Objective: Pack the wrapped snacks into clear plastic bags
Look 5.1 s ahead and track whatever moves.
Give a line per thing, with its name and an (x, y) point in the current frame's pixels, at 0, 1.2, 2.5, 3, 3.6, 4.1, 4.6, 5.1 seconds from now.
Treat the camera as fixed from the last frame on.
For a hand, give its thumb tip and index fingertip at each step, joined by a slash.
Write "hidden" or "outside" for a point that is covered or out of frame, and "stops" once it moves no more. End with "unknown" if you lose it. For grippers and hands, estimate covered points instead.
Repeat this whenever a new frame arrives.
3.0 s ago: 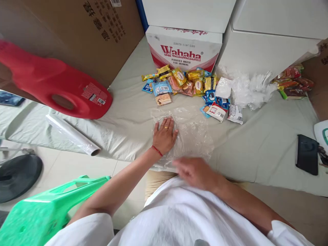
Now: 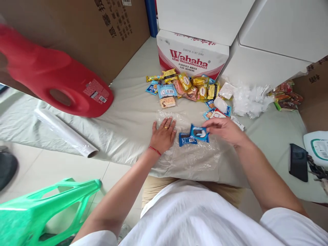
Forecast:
clear plastic wrap sheet: (189, 149) (184, 149) (186, 145) (182, 135) (185, 130) (184, 136) (180, 139) (184, 140)
dark blue snack packet: (199, 133) (185, 136) (184, 139) (184, 139) (186, 137) (186, 138) (180, 140) (182, 140)
left hand: (175, 130)/(176, 121) (175, 131)/(177, 121) (167, 157)/(168, 149) (155, 139)/(156, 141) (175, 141)/(181, 138) (179, 138)/(183, 136) unknown
right hand: (206, 128)/(203, 126) (187, 141)/(181, 133) (202, 173)/(198, 166) (202, 133)/(201, 135) (183, 116)/(183, 111) (185, 130)/(182, 131) (186, 146)/(172, 143) (182, 150)/(174, 146)

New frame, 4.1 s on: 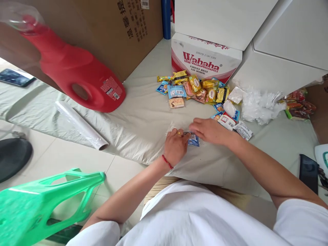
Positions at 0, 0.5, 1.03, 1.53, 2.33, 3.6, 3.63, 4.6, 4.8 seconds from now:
clear plastic wrap sheet: (192, 137) (186, 139) (191, 141) (194, 141) (210, 145) hidden hidden hidden (290, 112)
dark blue snack packet: (193, 139) (186, 140) (189, 141) (190, 140) (209, 144) hidden hidden hidden (290, 112)
right hand: (193, 131)/(190, 132) (192, 147)/(179, 143) (188, 151)/(181, 147) (206, 144)/(207, 140) (221, 146)/(217, 144) unknown

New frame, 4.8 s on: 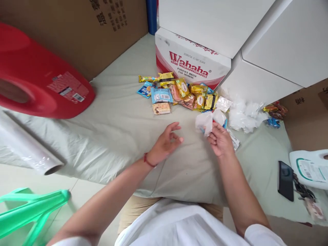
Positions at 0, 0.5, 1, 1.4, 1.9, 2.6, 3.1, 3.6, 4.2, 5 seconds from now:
clear plastic wrap sheet: (208, 122) (190, 127) (183, 131) (185, 138) (186, 131) (192, 136) (186, 136) (186, 137) (194, 160) (197, 159)
left hand: (182, 137)/(181, 129) (183, 128)/(176, 130) (181, 128)/(176, 128) (183, 131)/(177, 132) (173, 122)/(168, 124) (167, 118)/(161, 122) (167, 118)/(162, 122) (162, 146)/(153, 144) (183, 135)/(180, 139) (167, 139)/(163, 140)
right hand: (210, 126)/(212, 126) (198, 133)/(199, 132) (188, 139)/(186, 139) (204, 136)/(204, 135) (212, 135)/(214, 136) (224, 145)/(228, 140) (204, 154)/(201, 155) (192, 160)/(195, 161) (223, 159)/(223, 158) (176, 148)/(178, 135)

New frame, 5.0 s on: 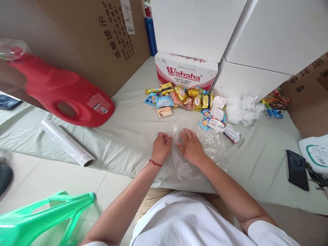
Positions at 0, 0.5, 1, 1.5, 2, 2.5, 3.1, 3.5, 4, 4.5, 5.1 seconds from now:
clear plastic wrap sheet: (197, 152) (198, 147) (193, 151) (185, 149) (189, 151) (186, 155) stops
orange cracker packet: (165, 112) (165, 112) (165, 112) (165, 112) (165, 112) (162, 111) (183, 145) stops
light blue snack packet: (204, 124) (204, 124) (204, 124) (204, 124) (204, 124) (204, 124) (204, 124) (204, 124) (205, 123) (200, 116) (183, 138)
left hand: (170, 136)/(167, 137) (190, 133)/(192, 135) (175, 137)/(176, 129) (166, 142)/(164, 132) (175, 136)/(176, 129) (173, 136)/(174, 128) stops
right hand: (178, 143)/(180, 133) (174, 160)/(168, 152) (196, 165)/(182, 164) (187, 154)/(184, 153) (165, 181)/(160, 167) (167, 115)/(163, 108) (184, 141)/(183, 140) (182, 154)/(178, 144) (209, 125)/(201, 119) (201, 119)/(197, 115) (181, 146)/(181, 133)

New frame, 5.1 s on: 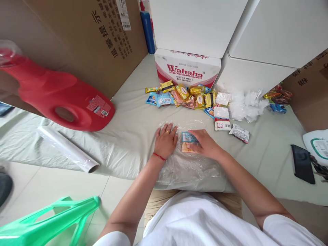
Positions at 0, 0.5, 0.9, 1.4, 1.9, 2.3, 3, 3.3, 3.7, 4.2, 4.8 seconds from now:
light blue snack packet: (190, 137) (191, 138) (190, 136) (193, 135) (189, 147) (188, 146) (188, 142) (188, 143) (187, 142) (185, 147) (188, 146)
left hand: (176, 135)/(178, 127) (176, 135)/(178, 127) (176, 135)/(178, 127) (176, 135)/(177, 127) (177, 135)/(177, 127) (176, 135)/(178, 127) (173, 134)/(177, 128) (173, 135)/(177, 128) (174, 135)/(177, 128) (172, 134)/(175, 127) (167, 183)/(168, 175)
right hand: (188, 146)/(186, 133) (189, 144)/(190, 135) (191, 135)/(190, 132) (197, 142)/(192, 129) (190, 155)/(189, 139) (194, 152)/(185, 138) (187, 152)/(182, 137) (187, 154)/(180, 137) (189, 150)/(182, 137) (186, 155)/(180, 141) (212, 177)/(207, 175)

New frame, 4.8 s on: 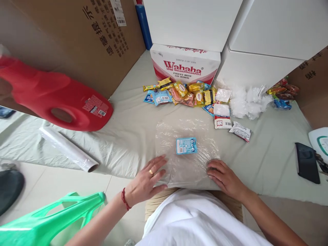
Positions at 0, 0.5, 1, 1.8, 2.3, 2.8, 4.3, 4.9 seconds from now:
clear plastic wrap sheet: (187, 150) (183, 141) (187, 137) (189, 141) (184, 144) (181, 144) (195, 145) (200, 147)
light blue snack packet: (187, 146) (187, 146) (187, 146) (186, 143) (182, 145) (181, 144) (194, 144) (204, 143)
left hand: (164, 182)/(166, 174) (159, 142)/(159, 145) (137, 141)/(144, 133) (176, 142)/(178, 139) (167, 141)/(165, 140) (157, 133)/(153, 131) (193, 148)/(190, 139) (190, 158)/(187, 149)
right hand: (211, 177)/(205, 174) (205, 138)/(205, 141) (201, 122)/(200, 118) (185, 127)/(183, 129) (187, 153)/(178, 154) (187, 151)/(177, 154) (200, 150)/(201, 153) (205, 152)/(202, 145)

